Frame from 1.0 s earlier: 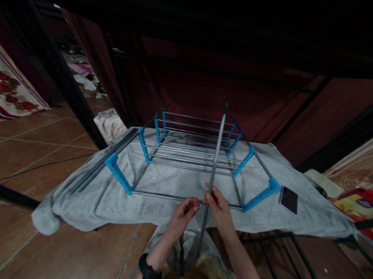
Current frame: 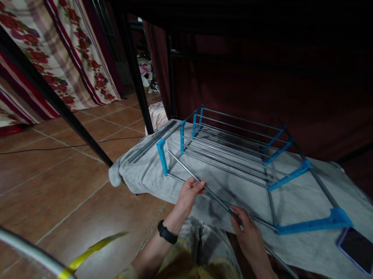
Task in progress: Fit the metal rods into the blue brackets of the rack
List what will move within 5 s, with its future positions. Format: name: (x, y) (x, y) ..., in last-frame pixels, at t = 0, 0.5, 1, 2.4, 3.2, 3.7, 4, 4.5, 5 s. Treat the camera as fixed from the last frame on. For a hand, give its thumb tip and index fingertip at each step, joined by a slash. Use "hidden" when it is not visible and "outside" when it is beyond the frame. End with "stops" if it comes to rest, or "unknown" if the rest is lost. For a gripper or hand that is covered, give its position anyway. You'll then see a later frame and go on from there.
silver metal rod: (221, 202) (219, 206) (219, 207) (219, 202) (223, 208) (224, 209) (225, 212) (224, 208) (209, 198)
left hand: (206, 182)/(203, 183) (202, 185)/(197, 187) (196, 185)/(194, 186) (195, 185)/(192, 188) (181, 180)/(183, 170) (190, 184)/(192, 183) (194, 189)/(197, 190) (186, 189)/(193, 189) (177, 188)/(183, 186)
right hand: (234, 218)/(231, 210) (238, 226)/(235, 219) (235, 226)/(231, 216) (267, 229)/(265, 225) unknown

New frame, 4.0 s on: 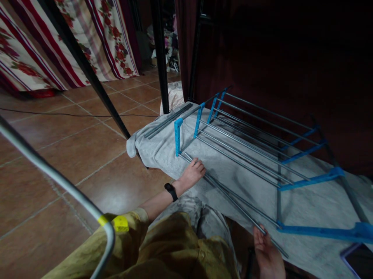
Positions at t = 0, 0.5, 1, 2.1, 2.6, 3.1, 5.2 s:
silver metal rod: (230, 199) (231, 195) (220, 184) (223, 181) (225, 180) (220, 176) (231, 184)
left hand: (203, 172)/(206, 174) (196, 171)/(202, 172) (187, 169)/(192, 168) unknown
right hand: (266, 234)/(267, 230) (268, 228)/(268, 227) (281, 220)/(279, 227) (283, 214)/(280, 217) (287, 214)/(284, 217) (285, 215)/(286, 219) (279, 217)/(276, 220)

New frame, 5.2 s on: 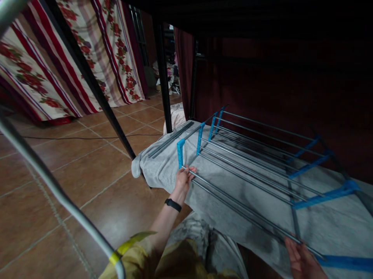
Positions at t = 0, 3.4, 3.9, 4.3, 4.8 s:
silver metal rod: hidden (208, 208) (230, 217) (231, 218) (222, 215)
left hand: (189, 169)/(188, 167) (157, 194)/(156, 189) (186, 186)/(185, 182) (197, 189)/(195, 184) (169, 173)/(169, 168)
right hand: (298, 243)/(297, 246) (291, 231)/(286, 226) (294, 266)/(296, 265) (288, 268)/(291, 269) unknown

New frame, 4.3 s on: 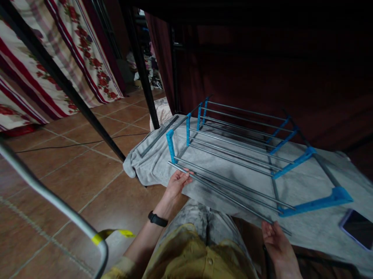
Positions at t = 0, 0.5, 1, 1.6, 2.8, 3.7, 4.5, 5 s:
silver metal rod: (224, 195) (216, 195) (213, 195) (204, 186) (207, 152) (227, 190) (238, 195) (238, 200)
left hand: (191, 174)/(189, 171) (162, 167)/(161, 162) (147, 163)/(146, 162) (178, 171)/(177, 169) (226, 190)/(224, 184) (204, 189)/(210, 186) (193, 181)/(198, 182) (188, 178)/(191, 180)

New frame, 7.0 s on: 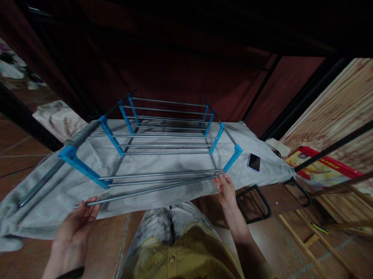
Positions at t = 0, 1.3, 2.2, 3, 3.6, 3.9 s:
silver metal rod: (153, 190) (166, 190) (128, 177) (179, 139) (179, 183) (173, 188)
left hand: (87, 205)/(84, 206) (110, 186)/(108, 183) (139, 183)/(139, 178) (150, 189)/(152, 187) (148, 195)/(159, 188) (148, 196)/(158, 191)
right hand: (220, 175)/(222, 175) (221, 194)/(222, 192) (188, 210)/(187, 210) (182, 193)/(182, 189) (204, 181)/(205, 177) (211, 180)/(213, 181)

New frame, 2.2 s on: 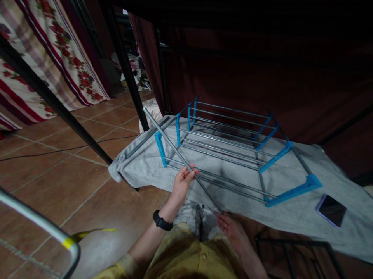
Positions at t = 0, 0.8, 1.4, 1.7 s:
silver metal rod: (185, 163) (238, 144) (225, 186) (216, 188)
left hand: (196, 171)/(194, 167) (201, 180)/(203, 179) (195, 184)/(204, 182) (194, 185)/(202, 184)
right hand: (225, 217)/(223, 216) (228, 197)/(225, 193) (255, 197)/(256, 193) (261, 200)/(262, 202)

